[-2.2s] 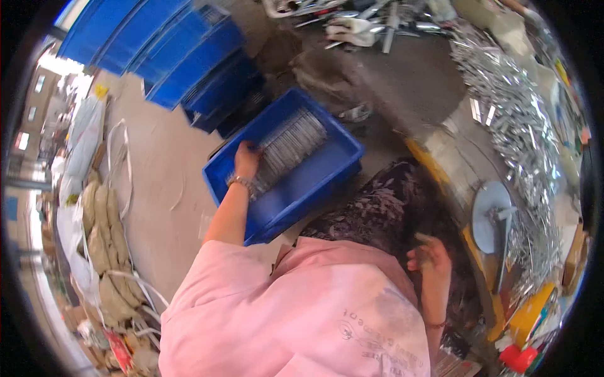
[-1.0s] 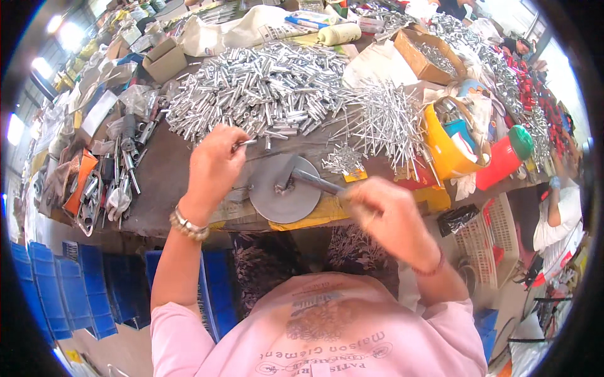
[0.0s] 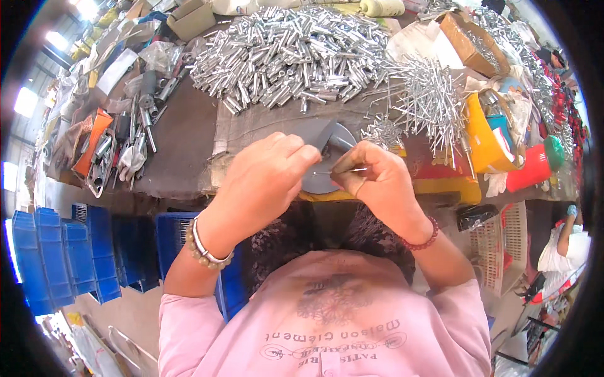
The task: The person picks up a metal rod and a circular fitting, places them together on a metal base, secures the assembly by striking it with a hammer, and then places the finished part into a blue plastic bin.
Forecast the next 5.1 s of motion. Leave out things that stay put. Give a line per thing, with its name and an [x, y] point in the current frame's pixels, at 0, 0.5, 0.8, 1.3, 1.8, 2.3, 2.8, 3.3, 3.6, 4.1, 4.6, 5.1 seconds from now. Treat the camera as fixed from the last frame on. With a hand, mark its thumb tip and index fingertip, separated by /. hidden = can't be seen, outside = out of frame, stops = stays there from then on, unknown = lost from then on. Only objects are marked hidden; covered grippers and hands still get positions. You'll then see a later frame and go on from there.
dark-handled hammer: [340, 143] [340, 143] [340, 143] [340, 143] [340, 143] [340, 143] [340, 143] [340, 143] [340, 143] [343, 145] [335, 164] [334, 169]
silver cylindrical fitting: [292, 166] [295, 173] [297, 175] [301, 176] [304, 179] [306, 178] [307, 177] stops
thin metal rod: [345, 172] [324, 175] [323, 175] [325, 175] [335, 174] [335, 174] [329, 175] [321, 176] [321, 176] [335, 173] [328, 173] [323, 173]
left hand: [296, 175]/[311, 160] [292, 178]/[292, 168] [293, 182]/[291, 171] [296, 182]/[295, 172] [294, 184]/[295, 176] [296, 184]/[297, 174] [299, 183]/[297, 175] [297, 181]/[298, 173] stops
right hand: [341, 175]/[342, 169] [346, 180]/[342, 177] [347, 181]/[342, 178] [347, 173]/[342, 173] [368, 141]/[367, 136] [372, 132]/[368, 127] [343, 160]/[334, 154] [324, 169]/[308, 142] [322, 171]/[307, 145] [369, 161]/[361, 137] [367, 192]/[347, 171] [359, 193]/[344, 177]

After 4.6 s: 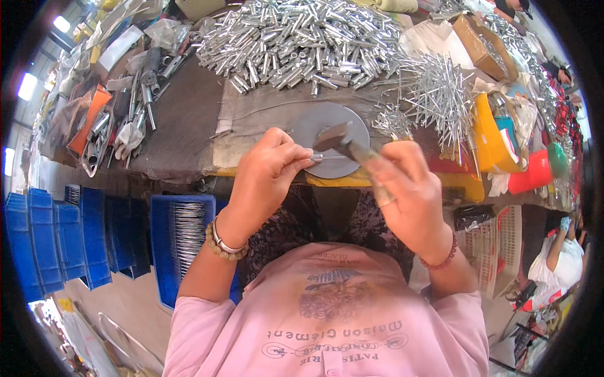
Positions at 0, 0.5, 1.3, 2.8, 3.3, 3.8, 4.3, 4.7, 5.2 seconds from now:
dark-handled hammer: [349, 147] [347, 152] [364, 145] stops
silver cylindrical fitting: [315, 157] [315, 157] [315, 160] [190, 239] hidden hidden hidden hidden hidden
thin metal rod: [338, 157] [332, 157] [338, 163] [211, 248] hidden hidden hidden hidden hidden
silver cylindrical fitting: hidden hidden hidden hidden hidden hidden [326, 88] [278, 89] [307, 152]
left hand: [304, 164]/[305, 154] [304, 164]/[306, 153] [305, 165]/[306, 155] [194, 242]/[186, 238] [187, 250]/[180, 250] [141, 198]/[142, 196] [322, 91]/[328, 81] [287, 92]/[289, 83] [298, 157]/[306, 145]
right hand: [378, 179]/[360, 155] [370, 180]/[357, 161] [363, 181]/[360, 168] [322, 217]/[315, 194] [326, 223]/[316, 208] [311, 232]/[303, 218] [342, 232]/[334, 213] [428, 130]/[425, 125] [417, 129]/[416, 126]

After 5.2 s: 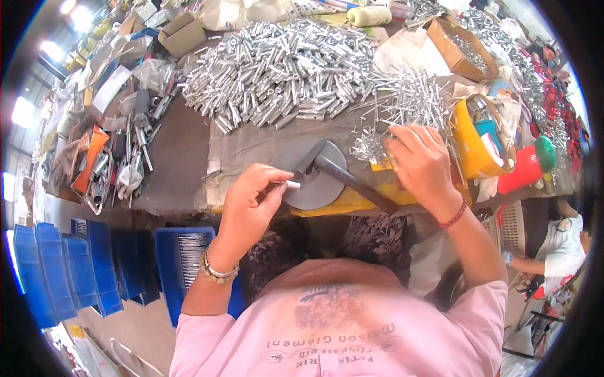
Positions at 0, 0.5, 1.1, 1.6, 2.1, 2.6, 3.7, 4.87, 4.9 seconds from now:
thin metal rod: [390, 123] [312, 186] [309, 191] [303, 194] [325, 192] [325, 192] [312, 192] [327, 191] [328, 190]
left hand: [282, 190]/[288, 179] [286, 194]/[285, 183] [289, 197]/[288, 189] stops
right hand: [394, 149]/[393, 147] [330, 195]/[319, 186] [329, 198]/[325, 194] [322, 200]/[318, 197] [373, 159]/[371, 153] [357, 163]/[355, 159] [312, 187]/[304, 173] [361, 193]/[349, 170] [361, 197]/[349, 174]

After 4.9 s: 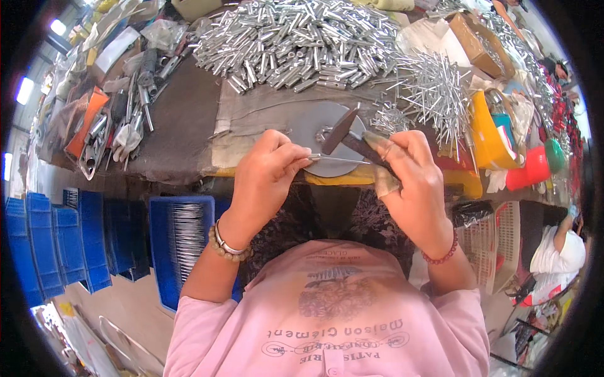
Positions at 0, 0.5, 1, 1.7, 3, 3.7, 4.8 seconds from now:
dark-handled hammer: [357, 144] [347, 155] [351, 132] stops
silver cylindrical fitting: [314, 156] [311, 158] [314, 158] [310, 169] [181, 261] hidden hidden
thin metal rod: [345, 160] [330, 159] [334, 162] [321, 202] hidden hidden hidden
left hand: [302, 164]/[304, 154] [304, 163]/[304, 152] [300, 162]/[302, 151] [303, 182]/[288, 151] [184, 256]/[179, 258] [256, 98]/[250, 85] [307, 159]/[303, 146]
right hand: [382, 169]/[374, 141] [370, 179]/[354, 160] [361, 176]/[358, 165] [326, 223]/[324, 211] [322, 218]/[312, 208] [318, 231]/[308, 216] [419, 106]/[416, 104]

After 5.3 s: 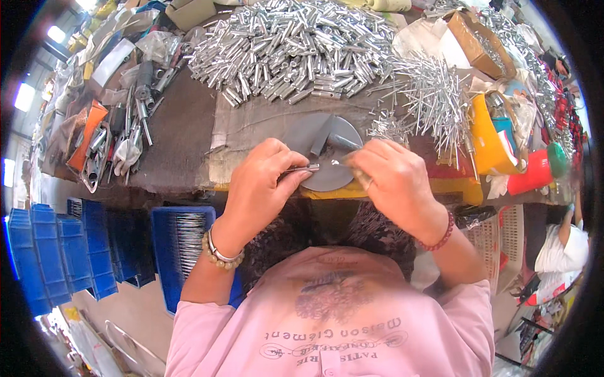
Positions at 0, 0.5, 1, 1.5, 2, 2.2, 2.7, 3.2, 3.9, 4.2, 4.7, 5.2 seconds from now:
dark-handled hammer: [340, 140] [340, 140] [340, 140] [340, 140] [340, 140] [340, 140] [340, 140] [353, 157] stops
silver cylindrical fitting: [306, 169] [304, 174] [314, 174] [313, 174] [316, 172] [314, 173] [316, 172] [314, 170] [312, 174] [306, 175] [298, 183] [187, 242]
thin metal rod: [339, 163] [329, 172] [323, 174] [344, 172] [338, 170] [339, 171] [333, 171] [342, 170] [332, 178] [327, 202] [312, 215] [203, 252]
left hand: [303, 175]/[300, 164] [302, 179]/[301, 169] [306, 180]/[303, 171] [303, 180]/[302, 171] [304, 177]/[304, 168] [304, 177]/[306, 168] [306, 177]/[306, 167] [304, 177]/[304, 165] [300, 179]/[301, 167] [291, 187]/[291, 166] [303, 202]/[278, 168] [193, 247]/[186, 242]
right hand: [359, 168]/[356, 164] [347, 174]/[349, 176] [339, 181]/[339, 179] [376, 136]/[379, 132] [336, 174]/[337, 166] [328, 173]/[330, 167] [347, 168]/[341, 155] [379, 183]/[363, 164] [357, 187]/[351, 175] [338, 223]/[342, 210] [317, 239]/[314, 223] [327, 232]/[314, 208]

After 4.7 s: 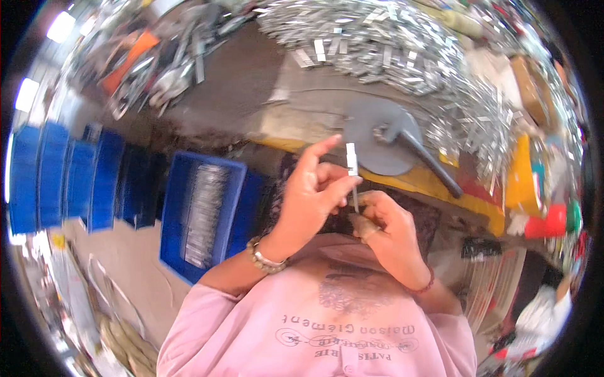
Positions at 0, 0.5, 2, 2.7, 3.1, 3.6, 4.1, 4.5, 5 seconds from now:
silver cylindrical fitting: [352, 160] [204, 192] hidden hidden hidden hidden hidden hidden hidden
thin metal rod: [356, 196] [217, 207] hidden hidden hidden hidden hidden hidden hidden
silver cylindrical fitting: hidden hidden [376, 77] [366, 136] [364, 151] [359, 152] [364, 154] stops
left hand: [353, 181]/[334, 140] [209, 199]/[201, 192] [368, 83]/[374, 73] [366, 143]/[365, 124] [355, 155]/[360, 144] [358, 159]/[357, 146] [356, 159]/[357, 147] stops
right hand: [353, 223]/[354, 206] [359, 220]/[353, 192] [376, 232]/[372, 211] [453, 113]/[453, 110] [416, 172]/[414, 165] [410, 177]/[411, 175] [408, 177]/[409, 176] [406, 171]/[407, 169] [446, 118]/[447, 118]

